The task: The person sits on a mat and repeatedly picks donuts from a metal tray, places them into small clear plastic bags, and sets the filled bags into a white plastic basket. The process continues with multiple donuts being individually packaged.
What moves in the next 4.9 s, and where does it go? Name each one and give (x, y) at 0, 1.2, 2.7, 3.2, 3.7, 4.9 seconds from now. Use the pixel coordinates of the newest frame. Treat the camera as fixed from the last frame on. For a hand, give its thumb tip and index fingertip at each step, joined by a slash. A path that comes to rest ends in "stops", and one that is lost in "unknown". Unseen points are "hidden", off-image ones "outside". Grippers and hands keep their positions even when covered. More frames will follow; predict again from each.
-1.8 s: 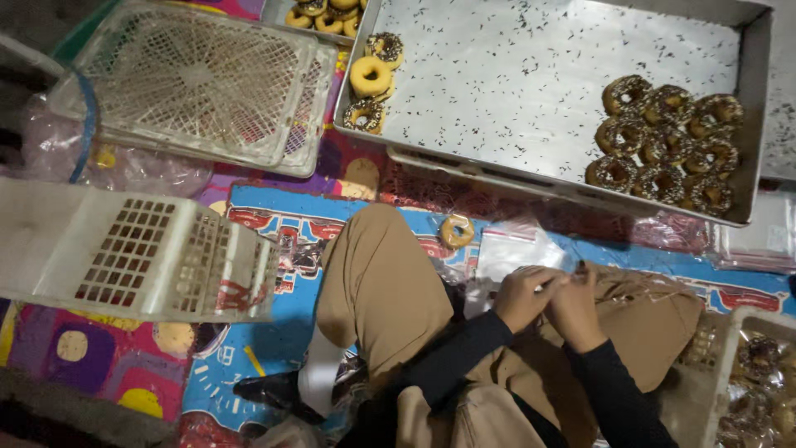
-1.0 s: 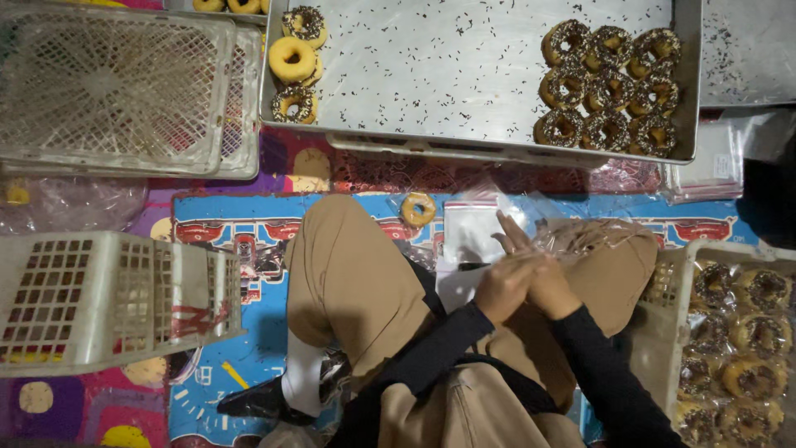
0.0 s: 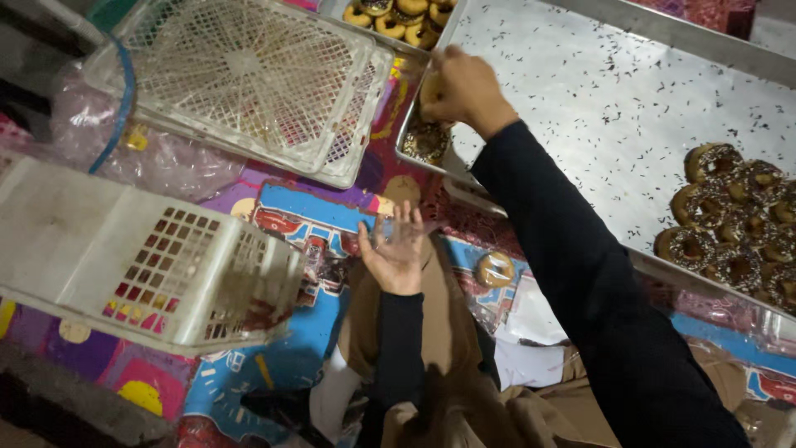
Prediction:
donut in a clear bag: (495, 270) (495, 270) (495, 270) (502, 285) (543, 347) hidden
yellow donut with chocolate topping: (434, 91) outside (519, 359) (585, 385) (563, 357) hidden
small clear plastic bag: (398, 233) outside (510, 352) (578, 383) (559, 355) hidden
left hand: (361, 227)/(381, 217) (661, 421)/(649, 405) (492, 341)/(487, 326) (509, 304)/(507, 278) (526, 305)/(554, 326) (468, 311)/(467, 309)
right hand: (428, 105)/(435, 55) outside/(767, 398) (517, 353)/(532, 333) (567, 396)/(578, 369) (567, 372)/(590, 331) outside

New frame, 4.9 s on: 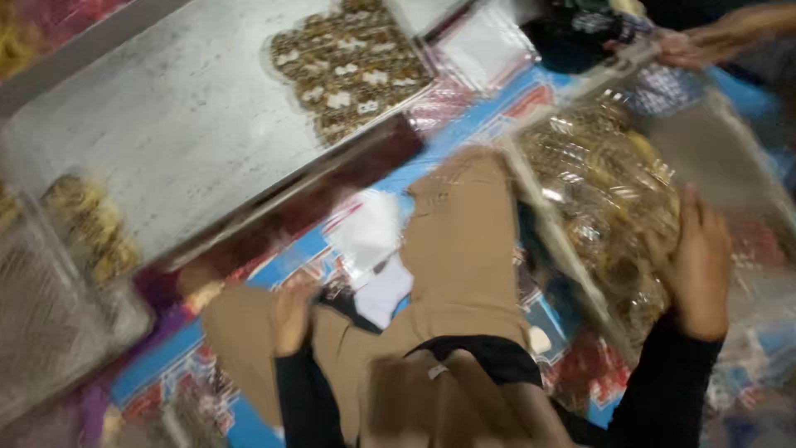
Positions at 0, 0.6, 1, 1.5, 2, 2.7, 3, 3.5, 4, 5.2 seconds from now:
white plastic mesh lid: (31, 317) (31, 317) outside outside (113, 64) (680, 27) hidden hidden hidden hidden
chocolate sprinkle donut: (318, 92) (318, 92) (318, 92) (318, 92) (318, 92) (318, 92) (318, 92) (318, 92) (318, 92) (327, 74)
small clear plastic bag: hidden hidden hidden hidden hidden hidden (464, 183) (363, 238) (375, 246) (261, 244)
left hand: (305, 287)/(312, 283) (119, 327)/(121, 336) (17, 368)/(24, 367) outside (129, 204)/(64, 196) (614, 6)/outside (474, 191)/(454, 110) (342, 239)/(342, 228) (372, 248)/(366, 235) (209, 250)/(220, 239)
right hand: (647, 231)/(690, 192) (331, 296)/(316, 278) (334, 289)/(321, 273) (352, 304)/(333, 292) (390, 308)/(373, 297) (421, 273)/(421, 263) (457, 204)/(469, 177) (394, 239)/(390, 200) (374, 258)/(356, 227) (313, 135)/(333, 108)

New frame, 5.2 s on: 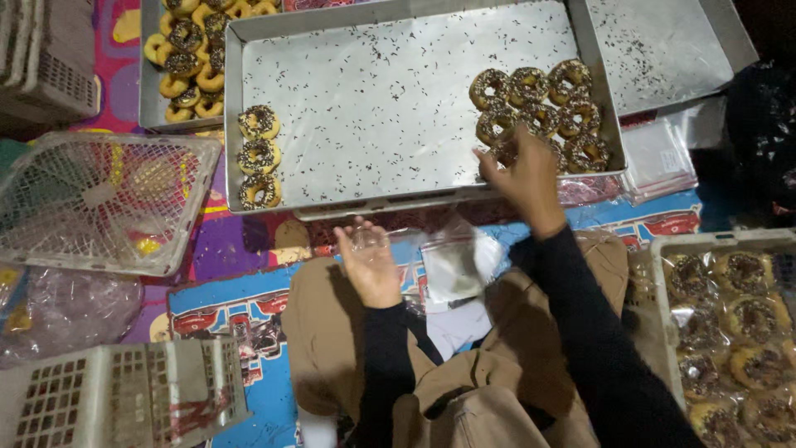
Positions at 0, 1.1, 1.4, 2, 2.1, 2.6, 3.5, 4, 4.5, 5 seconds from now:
chocolate sprinkle donut: (498, 127) (403, 266) (426, 286) (446, 287) (454, 324) (414, 310) (356, 313) (393, 264) stops
small clear plastic bag: (383, 246) (394, 288) (421, 309) (431, 363) (430, 395) (410, 360) (354, 320) (391, 269) (388, 278) (388, 278)
small clear plastic bag: hidden hidden hidden hidden hidden hidden hidden (456, 262) (500, 287) (395, 280)
left hand: (341, 234)/(351, 227) (372, 269)/(369, 224) (406, 287)/(386, 248) (445, 349)/(438, 345) (438, 349)/(428, 353) (425, 348)/(422, 335) (335, 326)/(328, 329) (386, 261)/(374, 249) (490, 288)/(496, 277) (380, 264)/(385, 259)
right hand: (471, 172)/(496, 157) (425, 297)/(455, 239) (432, 308)/(439, 258) (472, 333)/(467, 317) (464, 346)/(457, 333) (448, 338)/(443, 332) (376, 316)/(382, 323) (448, 262)/(449, 254) (484, 294)/(478, 276) (463, 145)/(495, 127)

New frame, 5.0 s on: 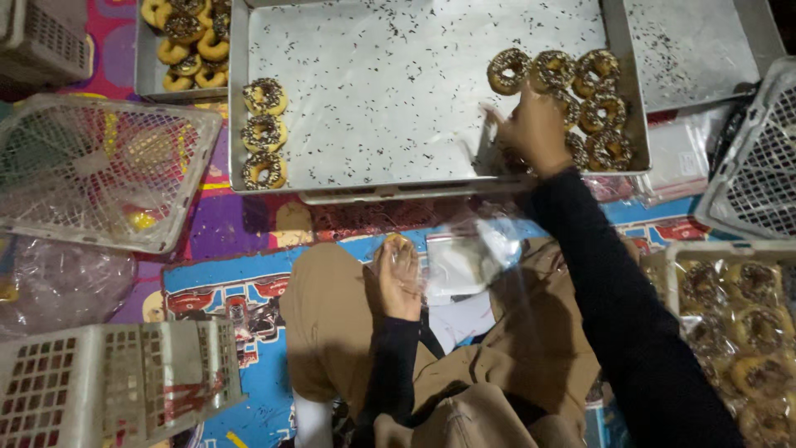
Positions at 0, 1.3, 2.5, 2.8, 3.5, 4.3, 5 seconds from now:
chocolate sprinkle donut: (509, 71) (461, 307) (405, 344) (369, 305) (388, 343) (393, 255) (395, 258)
small clear plastic bag: (402, 268) (448, 307) (406, 336) (360, 312) (386, 338) (392, 260) (394, 263)
left hand: (387, 250)/(393, 246) (420, 276)/(410, 250) (379, 290)/(377, 288) (313, 301)/(312, 299) (354, 313)/(356, 311) (376, 249)/(371, 247) (470, 266)/(439, 249)
right hand: (481, 131)/(515, 113) (463, 321)/(455, 277) (428, 336)/(430, 313) (393, 288)/(395, 296) (408, 285)/(408, 293) (504, 218)/(509, 219) (486, 252)/(483, 253)

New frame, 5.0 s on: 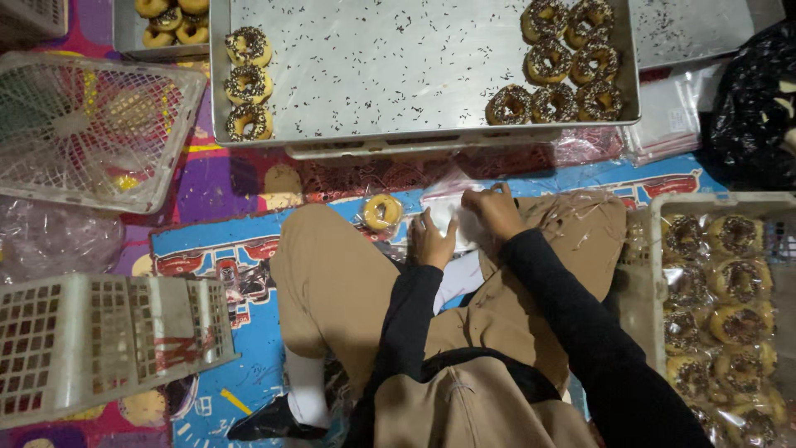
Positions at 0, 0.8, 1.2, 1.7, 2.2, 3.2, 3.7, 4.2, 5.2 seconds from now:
chocolate sprinkle donut: (382, 212) (382, 212) (382, 212) (382, 212) (382, 212) (382, 212) (382, 212) (382, 212) (417, 220)
small clear plastic bag: (382, 215) (382, 215) (382, 215) (382, 215) (382, 215) (382, 215) (382, 215) (382, 215) (419, 223)
chocolate sprinkle donut: (510, 106) (510, 106) (510, 106) (496, 104) (437, 204) (407, 248) (385, 280) (337, 243) (496, 255)
small clear plastic bag: (453, 212) (481, 208) (469, 196) (374, 188) (435, 198) (478, 267) (381, 275) (337, 238) (493, 256)
left hand: (456, 222)/(425, 207) (477, 203)/(471, 187) (461, 193)/(467, 175) (332, 179)/(356, 171) (388, 196)/(392, 159) (475, 281)/(474, 270) (369, 271)/(366, 263) (300, 232)/(300, 235) (424, 235)/(426, 212)
right hand: (471, 206)/(468, 207) (502, 223)/(490, 212) (469, 233)/(468, 179) (512, 119)/(486, 59) (447, 228)/(503, 157) (488, 275)/(486, 261) (508, 233)/(490, 185) (366, 219)/(368, 224) (476, 279)/(495, 222)

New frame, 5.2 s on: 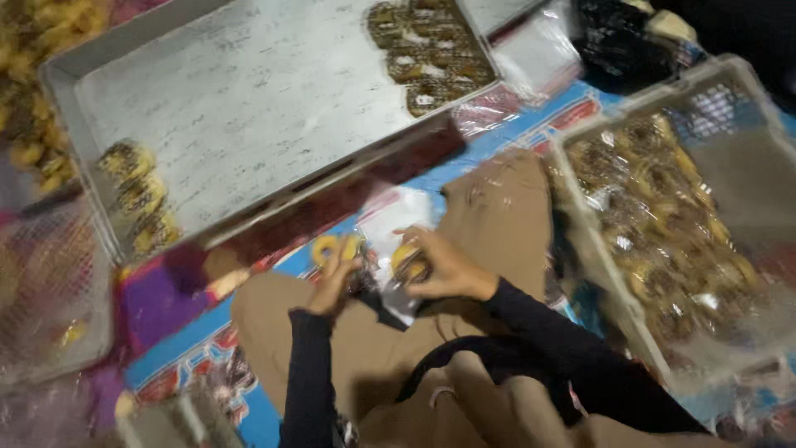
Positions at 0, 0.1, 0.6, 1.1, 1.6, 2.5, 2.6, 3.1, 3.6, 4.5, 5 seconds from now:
chocolate sprinkle donut: (352, 250) (402, 273) (690, 203) hidden hidden hidden hidden hidden hidden hidden hidden
small clear plastic bag: (352, 254) (403, 274) (693, 203) hidden hidden hidden hidden hidden hidden hidden hidden
chocolate sprinkle donut: (409, 261) (419, 275) (698, 208) (643, 134) hidden hidden hidden hidden hidden hidden hidden
small clear plastic bag: (408, 264) (418, 277) (698, 208) (642, 134) hidden hidden hidden hidden hidden hidden hidden
chocolate sprinkle donut: (389, 24) (389, 24) (389, 24) (389, 24) (389, 24) (389, 24) (389, 24) (389, 24) (389, 24) (361, 193) (306, 235)
small clear plastic bag: hidden hidden hidden hidden hidden (393, 226) (389, 236) (466, 208) (423, 178) (272, 229) (282, 276)
left hand: (358, 264)/(353, 241) (384, 263)/(400, 247) (533, 256)/(549, 250) (351, 245)/(321, 212) (355, 264)/(346, 230) (359, 263)/(337, 250) (378, 233)/(371, 242) (454, 228)/(452, 213) (415, 202)/(413, 179) (228, 247)/(238, 219) (282, 283)/(230, 248)
right hand: (404, 290)/(395, 233) (421, 295)/(411, 229) (659, 219)/(748, 170) (621, 145)/(685, 102) (705, 262)/(715, 265) (393, 224)/(394, 219) (399, 238)/(399, 236) (455, 242)/(437, 227) (409, 220)/(402, 155) (333, 207)/(328, 121) (322, 295)/(292, 239)

